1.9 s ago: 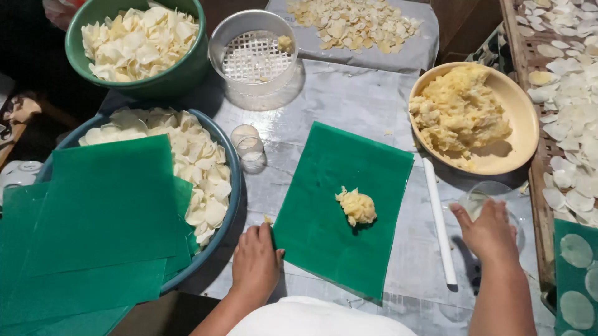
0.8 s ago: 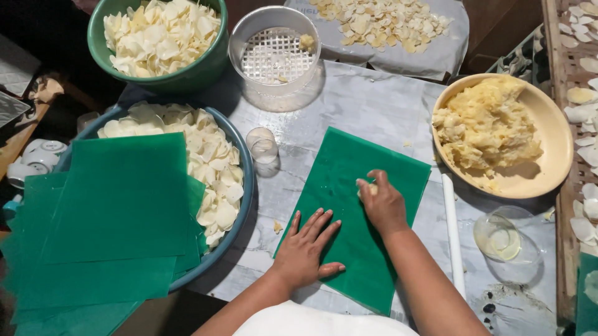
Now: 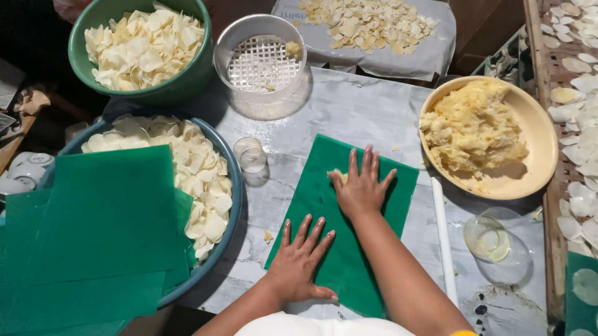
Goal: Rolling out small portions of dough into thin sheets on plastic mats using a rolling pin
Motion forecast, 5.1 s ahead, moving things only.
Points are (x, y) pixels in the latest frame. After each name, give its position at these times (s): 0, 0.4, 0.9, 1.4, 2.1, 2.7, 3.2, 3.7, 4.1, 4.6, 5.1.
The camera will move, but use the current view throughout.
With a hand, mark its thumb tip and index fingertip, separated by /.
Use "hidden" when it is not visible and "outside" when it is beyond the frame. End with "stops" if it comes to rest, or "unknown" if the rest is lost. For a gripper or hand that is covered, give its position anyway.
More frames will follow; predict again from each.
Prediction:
white rolling pin: (445, 242) (445, 242) (446, 240) (407, 223) (368, 219) (365, 210) (374, 217) (362, 231) (362, 228) (361, 228) (367, 211)
small portion of yellow dough: (349, 182) (353, 200) (346, 204) (358, 217) (359, 209) stops
left hand: (337, 302)/(333, 233) (347, 283)/(332, 224) (365, 202)/(364, 174) (334, 171)/(340, 155) (357, 185)/(353, 160) (351, 175)/(340, 151) (350, 192)/(344, 166) (339, 204)/(338, 176) (341, 200)/(337, 172) (343, 197)/(339, 169) (355, 176)/(348, 152)
right hand: (330, 179)/(353, 156) (334, 205)/(359, 185) (448, 270)/(457, 250) (421, 249)/(420, 224) (379, 230)/(384, 203) (379, 198)/(401, 179) (396, 235)/(392, 211) (376, 239)/(398, 215) (375, 227)/(400, 203) (375, 230)/(392, 206) (382, 213)/(406, 193)

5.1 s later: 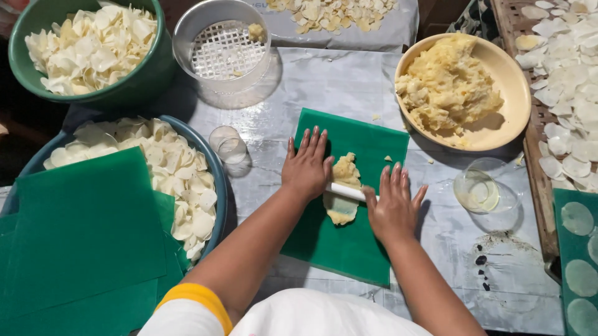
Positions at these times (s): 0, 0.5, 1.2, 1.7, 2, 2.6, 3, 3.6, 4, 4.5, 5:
white rolling pin: (349, 192) (347, 203) (340, 188) (329, 211) (329, 203) (330, 205) (332, 212) (330, 212) (327, 200) (329, 216) (329, 206)
small portion of yellow dough: (342, 189) (341, 195) (336, 183) (327, 185) (325, 180) (327, 186) (329, 191) (328, 191) (328, 187) stops
green plastic mat: (343, 193) (343, 193) (335, 189) (325, 187) stops
left hand: (333, 159)/(324, 135) (321, 191)/(315, 164) (316, 193)/(307, 166) (306, 218)/(305, 203) (312, 195)/(304, 166) (311, 182)/(303, 156) (307, 200)/(303, 175) (305, 202)/(300, 174) (307, 184)/(300, 159) (308, 198)/(302, 173) (307, 183)/(299, 157)
right hand: (364, 193)/(386, 170) (387, 250)/(402, 230) (406, 242)/(404, 239) (370, 222)/(352, 204) (347, 204)/(356, 176) (346, 194)/(361, 166) (367, 224)/(357, 199) (349, 223)/(365, 193) (347, 196)/(363, 170) (350, 208)/(364, 181) (350, 190)/(364, 167)

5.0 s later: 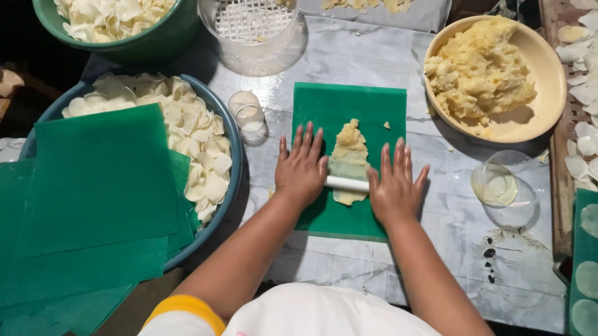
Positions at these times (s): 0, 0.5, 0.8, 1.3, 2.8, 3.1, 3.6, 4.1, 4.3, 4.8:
white rolling pin: (347, 184) (349, 185) (347, 191) (346, 200) (344, 187) (344, 180) (346, 179) (348, 155) (347, 162) (348, 143)
small portion of yellow dough: (349, 163) (351, 164) (350, 170) (350, 167) (348, 169) (348, 168) (345, 176) (348, 172) (346, 174) (342, 178)
left hand: (327, 158)/(321, 132) (332, 161)/(324, 137) (326, 168)/(320, 145) (322, 187)/(311, 160) (328, 165)/(320, 141) (326, 153)/(318, 130) (320, 168)/(314, 147) (330, 140)/(321, 114) (327, 152)/(321, 126) (329, 119)/(318, 100)
right hand: (370, 169)/(386, 148) (370, 173)/(390, 153) (368, 180)/(386, 158) (382, 216)/(373, 191) (364, 182)/(378, 156) (363, 169)/(377, 144) (373, 191)/(367, 175) (365, 163)/(375, 137) (362, 177)/(378, 149) (378, 156)/(370, 139)

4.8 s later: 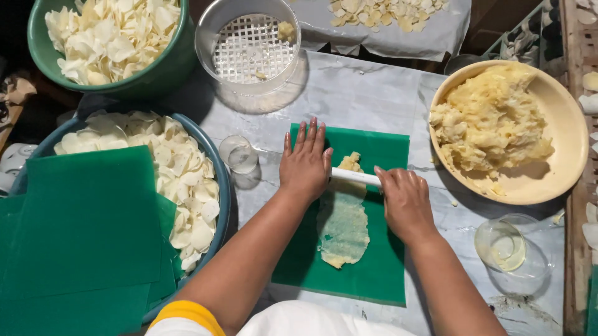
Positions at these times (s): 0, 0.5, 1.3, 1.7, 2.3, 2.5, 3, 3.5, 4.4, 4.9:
white rolling pin: (352, 175) (351, 165) (355, 170) (351, 174) (353, 167) (354, 167) (351, 175) (351, 182) (348, 185) (347, 192)
left hand: (332, 150)/(323, 128) (332, 151)/(317, 122) (338, 160)/(335, 135) (335, 147)/(326, 125) (333, 149)/(328, 125) (335, 143)/(325, 120) (330, 166)/(325, 140) (331, 175)/(327, 150) (325, 168)/(320, 144) (324, 186)/(319, 158)
right hand: (384, 190)/(376, 172) (379, 184)/(372, 166) (374, 183)/(376, 156) (369, 168)/(383, 145) (381, 181)/(375, 159) (376, 177)/(372, 158) (366, 189)/(384, 160) (373, 197)/(379, 175) (366, 188)/(384, 163) (368, 208)/(379, 181)

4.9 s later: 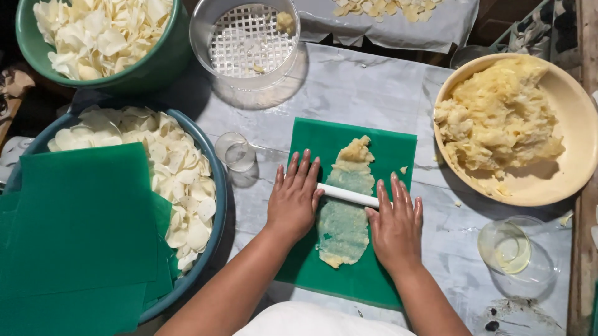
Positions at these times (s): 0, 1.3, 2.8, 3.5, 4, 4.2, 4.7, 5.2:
white rolling pin: (346, 195) (345, 158) (344, 149) (348, 157) (346, 165) (345, 163) (348, 187) (351, 182)
left hand: (323, 189)/(318, 159) (335, 143)/(331, 119) (334, 124)/(324, 103) (335, 138)/(327, 113) (335, 135)/(327, 113) (334, 136)/(325, 114) (330, 178)/(326, 152) (333, 167)/(325, 140)
right hand: (368, 211)/(379, 184) (366, 167)/(385, 141) (374, 165)/(371, 144) (369, 174)/(376, 147) (373, 178)/(374, 155) (372, 178)/(370, 156) (359, 206)/(372, 177) (360, 197)/(387, 166)

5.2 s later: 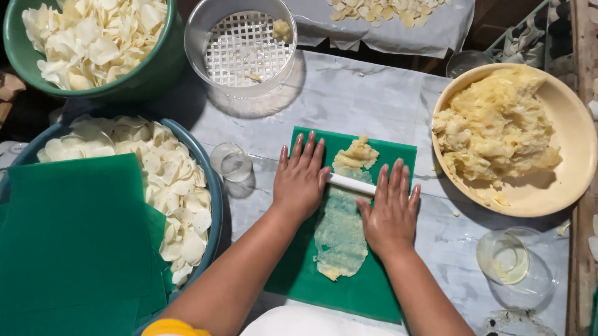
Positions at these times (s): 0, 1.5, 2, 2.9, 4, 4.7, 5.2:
white rolling pin: (348, 183) (344, 248) (340, 242) (337, 247) (342, 250) (339, 253) (340, 261)
small portion of yellow dough: (344, 209) (355, 206) (356, 200) (353, 210) (353, 210) (354, 202) (356, 205)
left hand: (330, 167)/(322, 140) (319, 249)/(316, 220) (318, 244)/(315, 218) (317, 225)/(311, 197) (323, 238)/(317, 206) (318, 233)/(314, 205) (318, 246)/(314, 218)
right hand: (357, 198)/(385, 166) (362, 266)/(380, 236) (376, 259)/(370, 243) (354, 241)/(369, 210) (361, 258)/(364, 231) (355, 264)/(364, 232) (353, 278)/(364, 245)

